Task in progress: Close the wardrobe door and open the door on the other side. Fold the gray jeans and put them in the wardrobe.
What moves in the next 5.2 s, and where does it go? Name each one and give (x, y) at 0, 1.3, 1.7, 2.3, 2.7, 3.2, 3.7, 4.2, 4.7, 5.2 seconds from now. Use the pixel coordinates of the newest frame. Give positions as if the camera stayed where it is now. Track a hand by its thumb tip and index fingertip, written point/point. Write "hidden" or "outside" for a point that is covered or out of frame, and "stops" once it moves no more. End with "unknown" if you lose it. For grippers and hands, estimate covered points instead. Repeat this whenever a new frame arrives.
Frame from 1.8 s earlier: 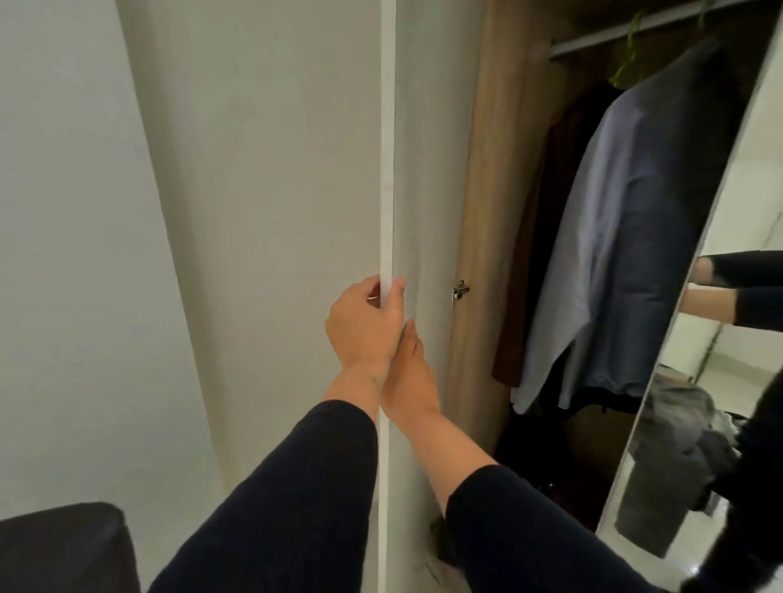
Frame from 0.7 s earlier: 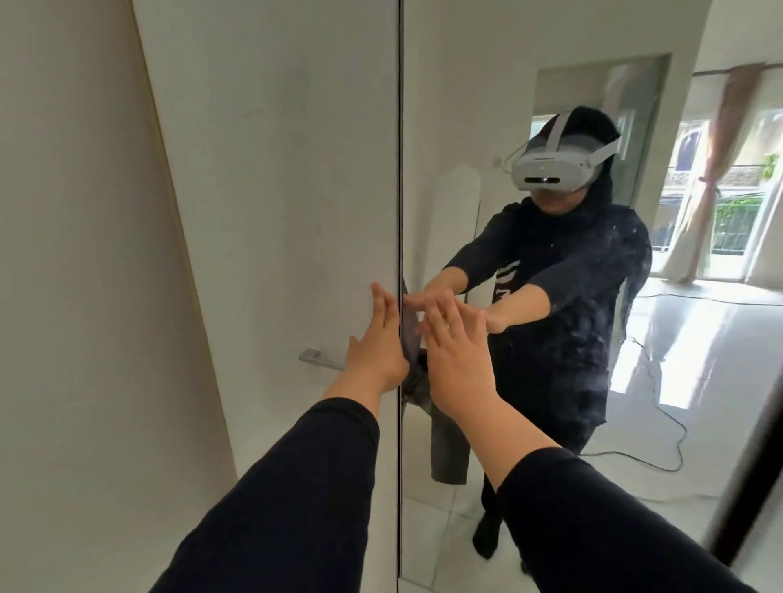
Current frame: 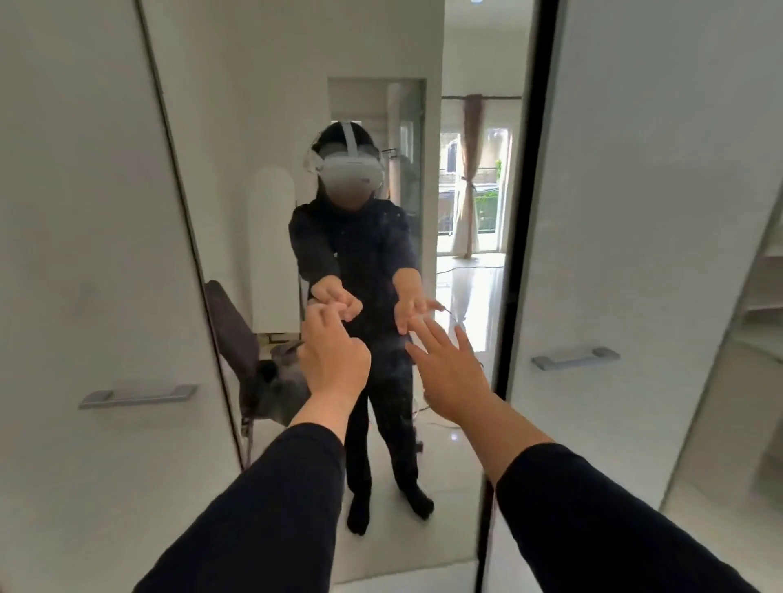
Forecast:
white wardrobe door: (642, 306) (780, 373) outside outside outside outside hidden hidden hidden hidden
left hand: (346, 338)/(341, 306) (707, 387)/(678, 383) outside outside outside (735, 497)/(706, 452) outside unknown
right hand: (423, 372)/(404, 337) (708, 457)/(696, 415) outside outside outside outside/(724, 473) outside unknown

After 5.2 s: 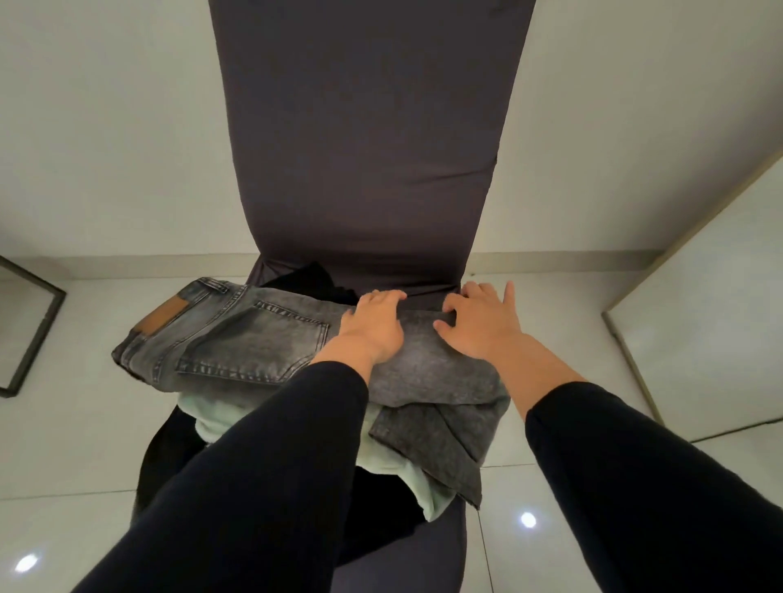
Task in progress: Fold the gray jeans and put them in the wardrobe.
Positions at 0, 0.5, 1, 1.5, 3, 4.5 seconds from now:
gray jeans: (330, 346) (354, 372) (327, 432) (357, 413) (372, 119) (355, 180)
left hand: (394, 319)/(405, 290) (391, 349)/(389, 330) (333, 418)/(320, 399) (454, 367)/(388, 338) outside outside
right hand: (435, 318)/(443, 309) (429, 315)/(442, 320) (416, 409)/(418, 395) (407, 287)/(419, 233) outside outside

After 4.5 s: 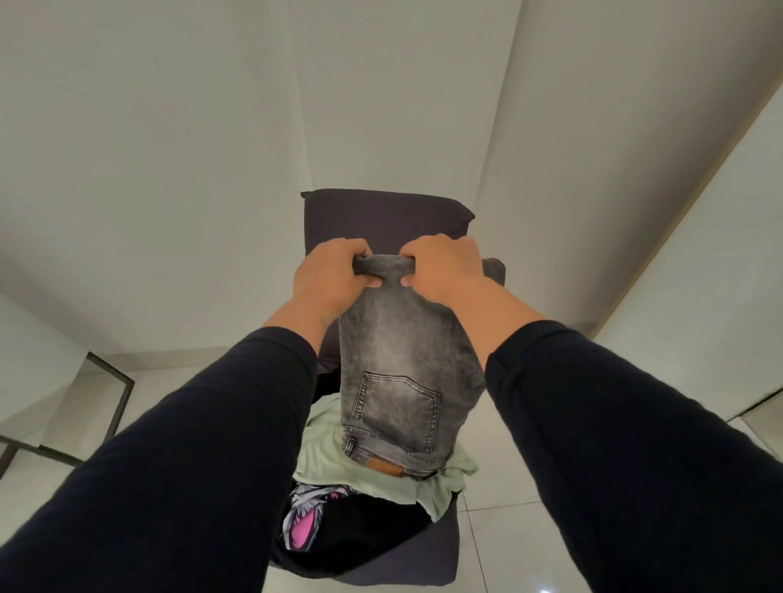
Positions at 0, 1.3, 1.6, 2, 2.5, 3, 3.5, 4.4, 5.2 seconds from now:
gray jeans: (401, 361) (377, 551) outside (388, 562) (367, 489) (369, 491) (374, 505) outside outside
left hand: (378, 278)/(370, 265) outside/(330, 548) outside/(356, 585) outside/(341, 586) (328, 461)/(316, 458) (329, 472)/(302, 485) (346, 494)/(345, 506) outside/(775, 496) outside
right hand: (397, 276)/(398, 264) (407, 568)/(394, 557) outside (463, 555)/(450, 540) (409, 426)/(391, 400) (400, 430)/(417, 431) (408, 444)/(418, 461) outside unknown

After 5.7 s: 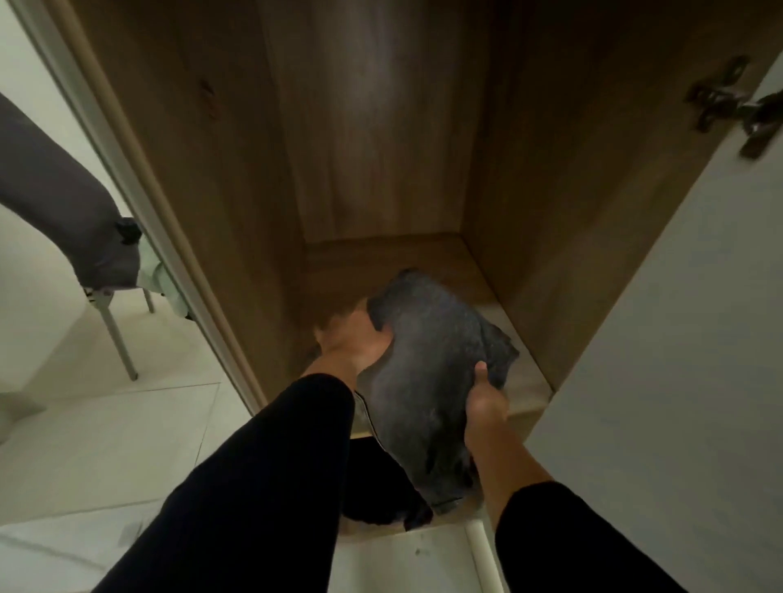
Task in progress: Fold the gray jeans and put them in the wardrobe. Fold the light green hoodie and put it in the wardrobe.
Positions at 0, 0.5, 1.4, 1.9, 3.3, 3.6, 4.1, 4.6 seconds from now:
gray jeans: (428, 373) (413, 323) (395, 266) (395, 267) hidden hidden hidden hidden
left hand: (389, 320)/(366, 294) (390, 335)/(386, 317) (363, 303)/(366, 271) (358, 321)/(356, 279) unknown
right hand: (479, 360)/(482, 379) (439, 337)/(460, 353) (423, 300)/(417, 269) (422, 309)/(421, 287) unknown

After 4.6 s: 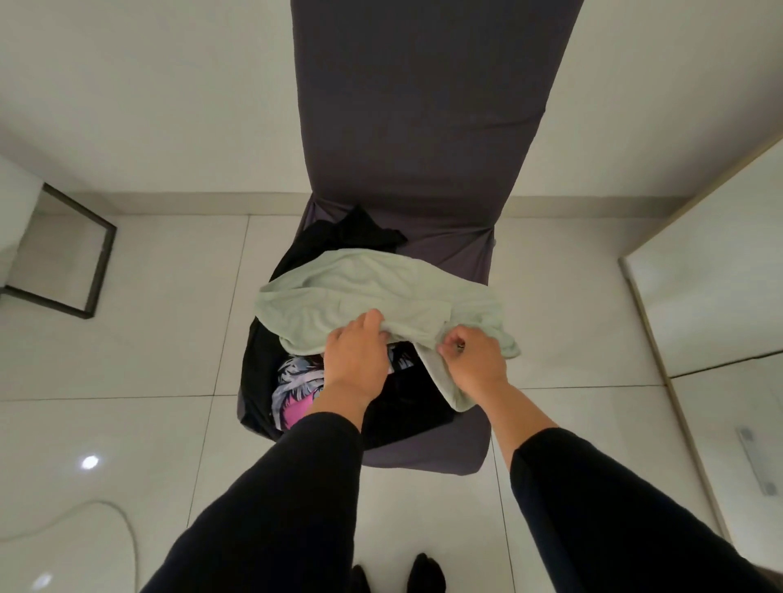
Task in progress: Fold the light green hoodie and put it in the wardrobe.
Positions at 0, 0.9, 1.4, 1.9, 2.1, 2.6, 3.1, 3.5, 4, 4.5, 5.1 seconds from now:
light green printed hoodie: (385, 303) (501, 277) (475, 235) (436, 305) (437, 267) (449, 240) (434, 304) (452, 283) (447, 323) (384, 273) (311, 301)
left hand: (380, 322)/(379, 320) (381, 122)/(338, 143) unknown
right hand: (440, 342)/(440, 347) (745, 177)/(666, 130) (530, 96)/(509, 164) (637, 102)/(595, 147) outside (710, 20)/(694, 38) outside/(771, 76) outside outside/(746, 45) outside/(645, 69) (568, 85)/(580, 110)

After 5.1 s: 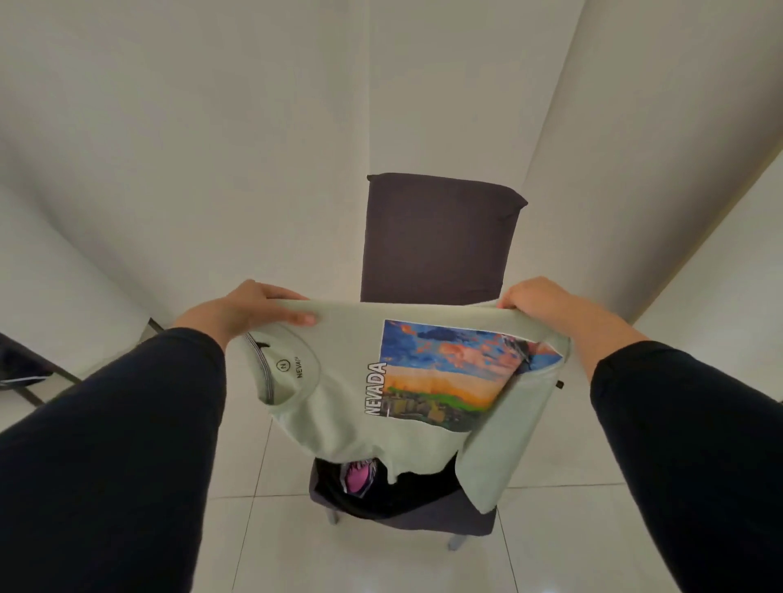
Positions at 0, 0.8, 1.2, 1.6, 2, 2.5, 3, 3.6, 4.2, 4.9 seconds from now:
light green printed hoodie: (410, 379) (409, 337) (422, 275) (419, 288) (404, 368) (397, 418) (400, 419) (404, 416) stops
left hand: (315, 327)/(312, 311) (328, 257)/(315, 262) (357, 211)/(345, 219) (355, 251)/(345, 256) (336, 381)/(332, 382) (315, 474)/(327, 467) (335, 427)/(334, 425) (356, 392)/(354, 390) (348, 440)/(361, 424) (488, 425)/(481, 409)
right hand: (495, 306)/(501, 312) (511, 301)/(505, 295) (518, 230)/(513, 226) (509, 270)/(502, 266) (482, 393)/(472, 383) (467, 476)/(453, 459) (420, 422)/(424, 431) (406, 404)/(413, 403) (437, 454)/(422, 438) (513, 431)/(500, 421)

